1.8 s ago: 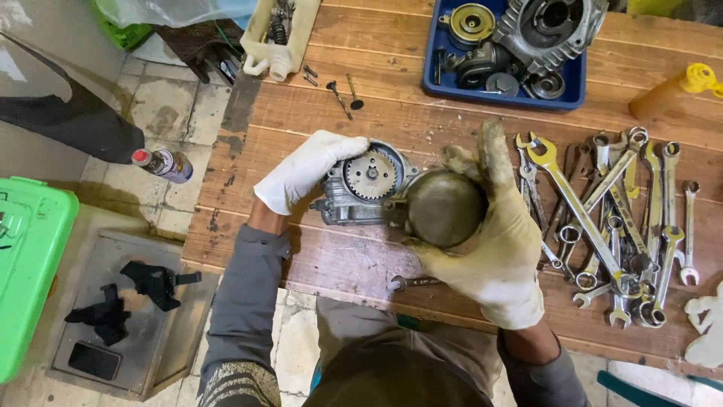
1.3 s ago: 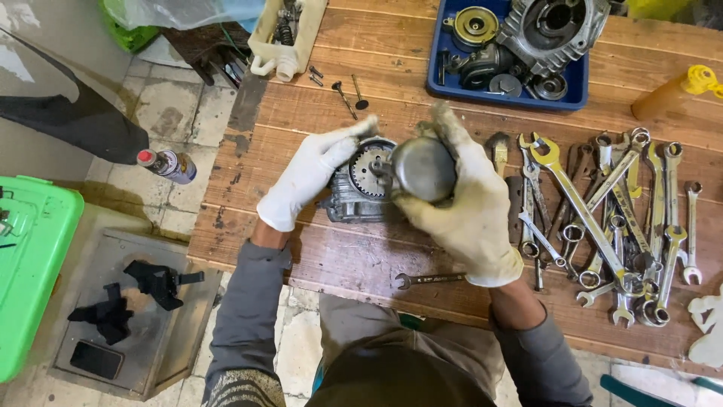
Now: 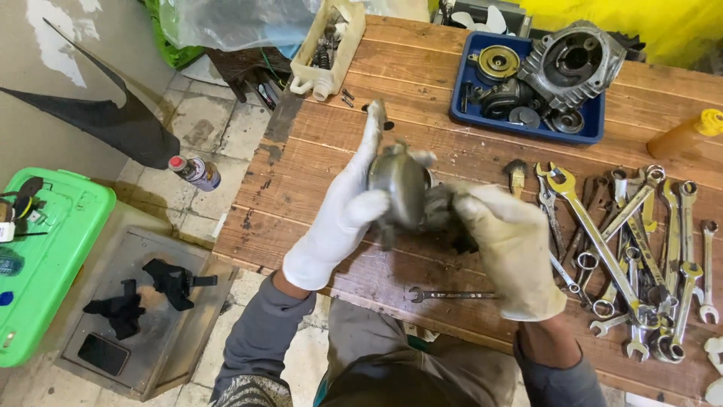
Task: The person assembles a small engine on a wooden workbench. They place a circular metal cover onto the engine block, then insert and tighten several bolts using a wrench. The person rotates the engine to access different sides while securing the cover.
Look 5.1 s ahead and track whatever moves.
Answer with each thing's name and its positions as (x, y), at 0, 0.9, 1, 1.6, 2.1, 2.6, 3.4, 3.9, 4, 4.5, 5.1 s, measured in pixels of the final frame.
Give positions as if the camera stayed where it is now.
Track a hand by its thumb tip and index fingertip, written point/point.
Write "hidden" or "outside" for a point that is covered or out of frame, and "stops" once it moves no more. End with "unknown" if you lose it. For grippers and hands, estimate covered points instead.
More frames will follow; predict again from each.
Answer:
round metal engine cover: (400, 190) (433, 167) (421, 172) (406, 174) (403, 176) (403, 175) (405, 175) (403, 175) (404, 175) (401, 178) (389, 192)
finned gray engine block with black intake: (412, 209) (412, 209) (412, 209) (383, 200) (382, 200) (384, 199) (385, 199) (385, 199) (386, 199) (405, 202) (398, 205)
left hand: (386, 198)/(377, 102) (334, 129)/(356, 110) (345, 148)/(343, 118) (359, 185)/(365, 168) (359, 183)/(366, 166) (361, 181)/(367, 166) (358, 183)/(365, 166) (359, 183)/(366, 167) (359, 183)/(365, 167) (369, 167)/(352, 138) (375, 169)/(380, 158)
right hand: (459, 203)/(441, 191) (425, 203)/(443, 110) (416, 208)/(424, 125) (403, 207)/(412, 135) (399, 208)/(410, 133) (399, 207)/(409, 134) (405, 207)/(410, 130) (404, 207)/(401, 135) (405, 207)/(401, 134) (387, 108)/(397, 153) (358, 140)/(393, 167)

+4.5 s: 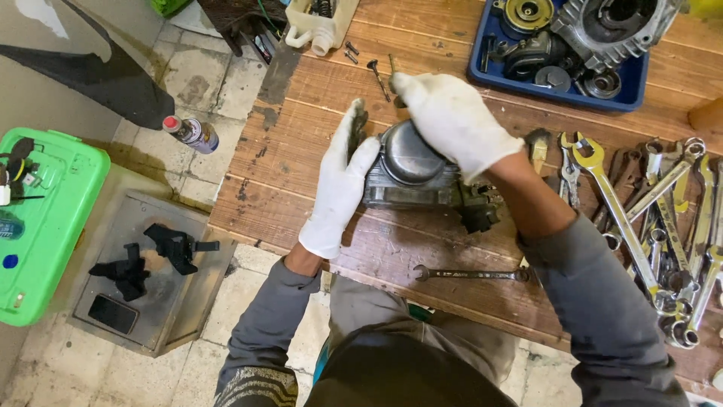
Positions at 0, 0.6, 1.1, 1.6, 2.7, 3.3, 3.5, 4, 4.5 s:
round metal engine cover: (412, 153) (398, 167) (397, 169) (408, 162) (415, 183) (413, 214) (411, 211) (411, 205) (413, 200)
finned gray engine block with black intake: (416, 181) (406, 184) (407, 184) (417, 185) (431, 202) (411, 216) (406, 214) (404, 210) (407, 205)
left hand: (375, 139)/(357, 103) (382, 140)/(388, 127) (379, 137)/(391, 127) (379, 139)/(390, 131) (382, 173)/(391, 148) (360, 217)/(374, 184) (362, 220)/(374, 198) (358, 210)/(367, 193) (377, 212)/(378, 185)
right hand: (399, 68)/(408, 122) (364, 106)/(402, 138) (368, 106)/(403, 137) unknown

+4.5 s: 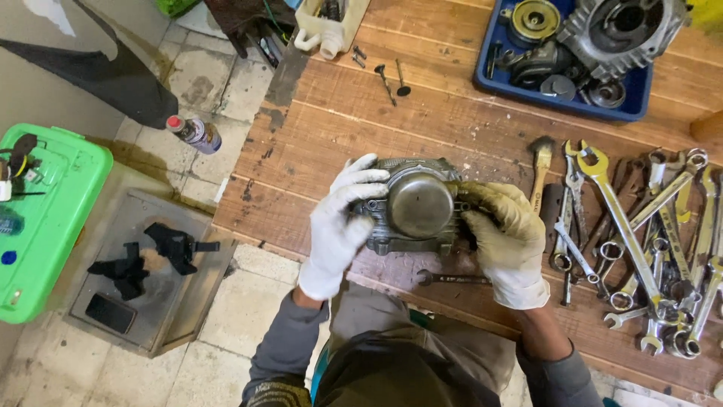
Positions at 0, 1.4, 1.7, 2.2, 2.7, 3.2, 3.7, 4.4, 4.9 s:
round metal engine cover: (420, 205) (409, 170) (410, 170) (410, 169) (417, 172) (427, 194) (431, 192) (438, 155) (439, 154)
finned gray engine block with black intake: (416, 209) (405, 177) (404, 176) (405, 175) (416, 179) (432, 200) (436, 201) (441, 180) (441, 180)
left hand: (386, 215)/(387, 188) (392, 204)/(367, 160) (395, 202)/(370, 159) (394, 198)/(371, 157) (404, 206)/(376, 159) (408, 224)/(386, 173) (407, 222)/(386, 175) (417, 173)/(390, 134) (423, 176)/(392, 134)
right hand: (458, 209)/(469, 195) (342, 72)/(359, 51) (356, 58)/(369, 51) (369, 49)/(369, 45) (423, 102)/(428, 98) (469, 130)/(477, 120) (508, 202)/(516, 184) (525, 208)/(539, 209) (526, 214)/(537, 206)

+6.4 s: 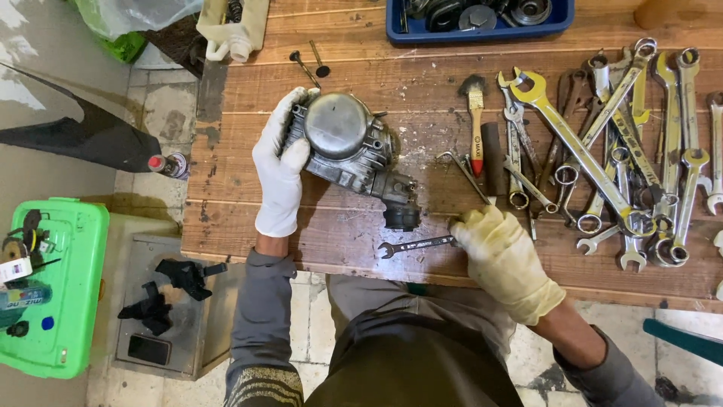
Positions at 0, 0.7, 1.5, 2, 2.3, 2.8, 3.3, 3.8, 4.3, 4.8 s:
small dark combination wrench: (433, 242) (432, 255) (421, 205) (434, 163) (434, 170) (433, 163) (432, 162) (433, 162) (422, 190) (416, 185)
right hand: (478, 233)/(472, 237) (456, 246)/(463, 244) (470, 207)/(449, 191) (465, 177)/(456, 170) (467, 188)/(458, 177) (463, 183)/(454, 178) (470, 179)/(457, 177) (467, 181)/(455, 176) (465, 189)/(449, 186) (461, 189)/(453, 181)

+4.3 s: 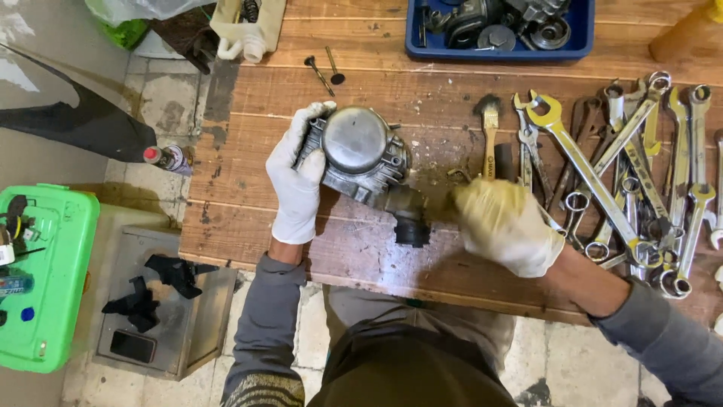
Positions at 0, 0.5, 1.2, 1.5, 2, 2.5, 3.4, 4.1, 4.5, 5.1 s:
round metal engine cover: (355, 139) (355, 135) (343, 171) (341, 172) (334, 178) (335, 177) (337, 164) stops
finned gray engine block with black intake: (364, 168) (364, 165) (350, 186) (348, 186) stops
left hand: (330, 143)/(322, 104) (328, 140)/(321, 103) (311, 183)/(307, 144) (309, 188)/(302, 145) (299, 195)/(295, 151) (300, 194)/(296, 149) (302, 182)/(295, 139) (308, 181)/(295, 138) stops
right hand: (476, 205)/(461, 201) (473, 205)/(466, 197) (458, 223)/(463, 215) (462, 202)/(472, 200) (509, 150)/(506, 142) (485, 183)/(483, 172) (395, 174)/(391, 167) (387, 180)/(385, 169) (390, 179)/(395, 166) (399, 177)/(398, 173)

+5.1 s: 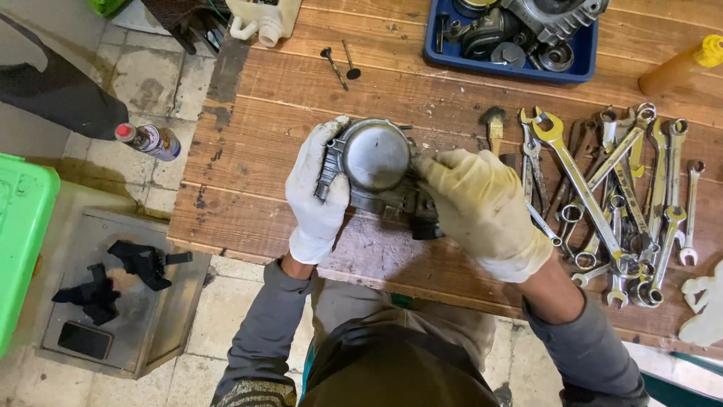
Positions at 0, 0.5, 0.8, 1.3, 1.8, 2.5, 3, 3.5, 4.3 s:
round metal engine cover: (376, 156) (376, 157) (376, 157) (378, 157) (358, 186) (354, 192) (354, 189) (357, 181) (356, 175)
finned gray engine block with black intake: (377, 179) (377, 179) (377, 178) (377, 181) (360, 182) (360, 187) (361, 183) stops
short metal bolt: hidden (419, 175) (418, 173) hidden hidden hidden hidden hidden (403, 189)
left hand: (343, 175)/(334, 129) (344, 173)/(334, 128) (345, 174)/(334, 127) (342, 178)/(334, 129) (324, 206)/(313, 163) (317, 207)/(310, 169) (317, 201)/(309, 161) (320, 195)/(309, 156) (319, 193)/(291, 151)
right hand: (426, 177)/(427, 173) (415, 185)/(429, 171) (418, 185)/(430, 167) (422, 178)/(422, 161) (414, 195)/(413, 186) (410, 200)/(409, 201) (416, 202)/(396, 197) (408, 195)/(403, 191) (409, 127)/(404, 108)

